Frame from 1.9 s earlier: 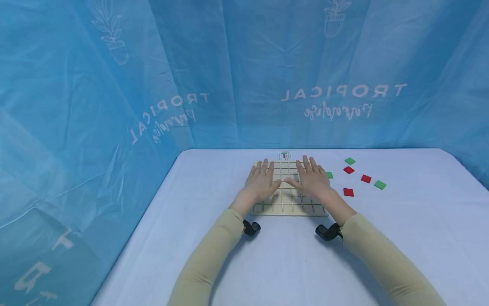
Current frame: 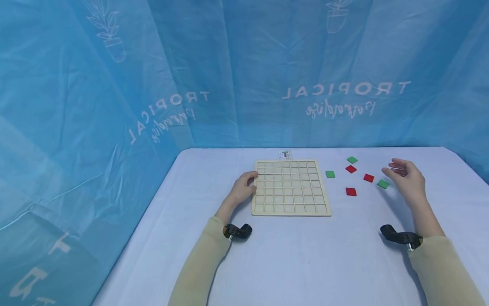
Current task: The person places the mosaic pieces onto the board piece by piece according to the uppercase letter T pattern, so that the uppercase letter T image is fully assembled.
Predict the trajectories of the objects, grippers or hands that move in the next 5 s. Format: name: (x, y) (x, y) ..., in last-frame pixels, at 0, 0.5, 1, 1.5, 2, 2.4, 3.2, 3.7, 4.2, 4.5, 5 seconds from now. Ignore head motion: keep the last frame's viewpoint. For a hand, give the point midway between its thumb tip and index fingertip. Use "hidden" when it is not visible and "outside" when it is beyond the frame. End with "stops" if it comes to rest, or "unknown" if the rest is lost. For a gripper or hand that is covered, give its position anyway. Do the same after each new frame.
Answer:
green square mosaic tile: (383, 184) (383, 184) (383, 183) (386, 165) (346, 154) (317, 151) (281, 157) (276, 166) (278, 169) stops
right hand: (381, 163) (381, 175) (378, 181) (379, 162) (340, 150) (313, 148) (276, 155) (273, 164) (273, 167) (272, 168) (275, 162)

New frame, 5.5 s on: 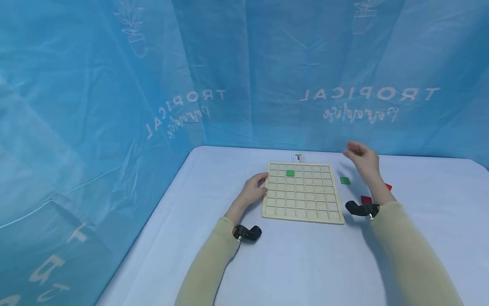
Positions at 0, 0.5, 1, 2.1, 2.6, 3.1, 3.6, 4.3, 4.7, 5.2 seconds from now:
green square mosaic tile: (369, 167) (369, 167) (368, 167) (370, 163) (357, 155) (326, 158) (308, 159) (299, 168) (299, 172) (299, 173)
right hand: (338, 146) (370, 157) (366, 165) (367, 162) (354, 152) (323, 155) (303, 156) (296, 166) (295, 170) (294, 170)

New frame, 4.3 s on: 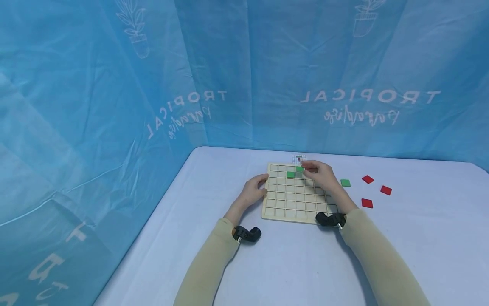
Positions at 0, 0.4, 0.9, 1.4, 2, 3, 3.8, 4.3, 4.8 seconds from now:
green square mosaic tile: (345, 183) (345, 183) (345, 183) (345, 183) (345, 183) (345, 183) (348, 179) (339, 167) (316, 165)
right hand: (296, 167) (295, 171) (295, 172) (294, 165) (317, 155) (342, 176) (344, 175) (334, 164) (313, 163)

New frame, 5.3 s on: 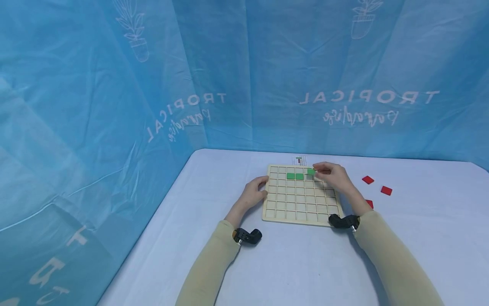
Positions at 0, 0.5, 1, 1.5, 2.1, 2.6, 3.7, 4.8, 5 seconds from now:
red square mosaic tile: (368, 179) (368, 179) (368, 179) (368, 179) (368, 179) (368, 179) (368, 179) (335, 165) (322, 167)
right hand: (308, 170) (305, 174) (304, 174) (309, 161) (356, 157) (368, 170) (364, 178) (332, 163) (319, 164)

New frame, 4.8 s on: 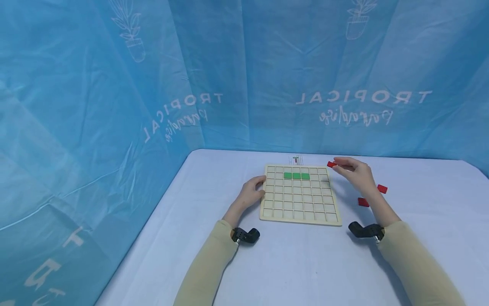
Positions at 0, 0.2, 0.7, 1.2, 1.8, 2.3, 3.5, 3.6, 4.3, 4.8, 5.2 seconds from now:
red square mosaic tile: (332, 164) (318, 166) (300, 168) (298, 174) (297, 182) stops
right hand: (328, 162) (315, 164) (296, 166) (294, 171) (292, 180) (292, 181) (336, 163) (352, 164) (381, 180) stops

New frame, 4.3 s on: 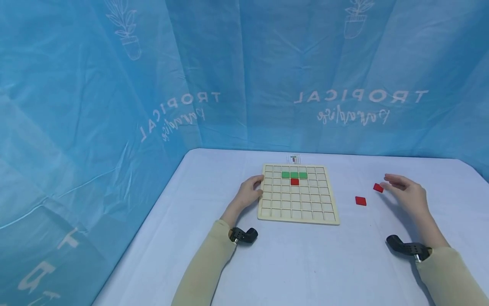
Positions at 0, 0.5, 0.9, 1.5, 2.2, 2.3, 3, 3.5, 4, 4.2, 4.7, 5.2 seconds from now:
red square mosaic tile: (378, 188) (378, 187) (379, 186) (371, 167) (310, 170) (306, 171) (296, 181) (296, 188) stops
right hand: (378, 179) (375, 185) (378, 182) (369, 167) (308, 168) (303, 169) (292, 179) (292, 186) (291, 186) (289, 181) (300, 172) (344, 180)

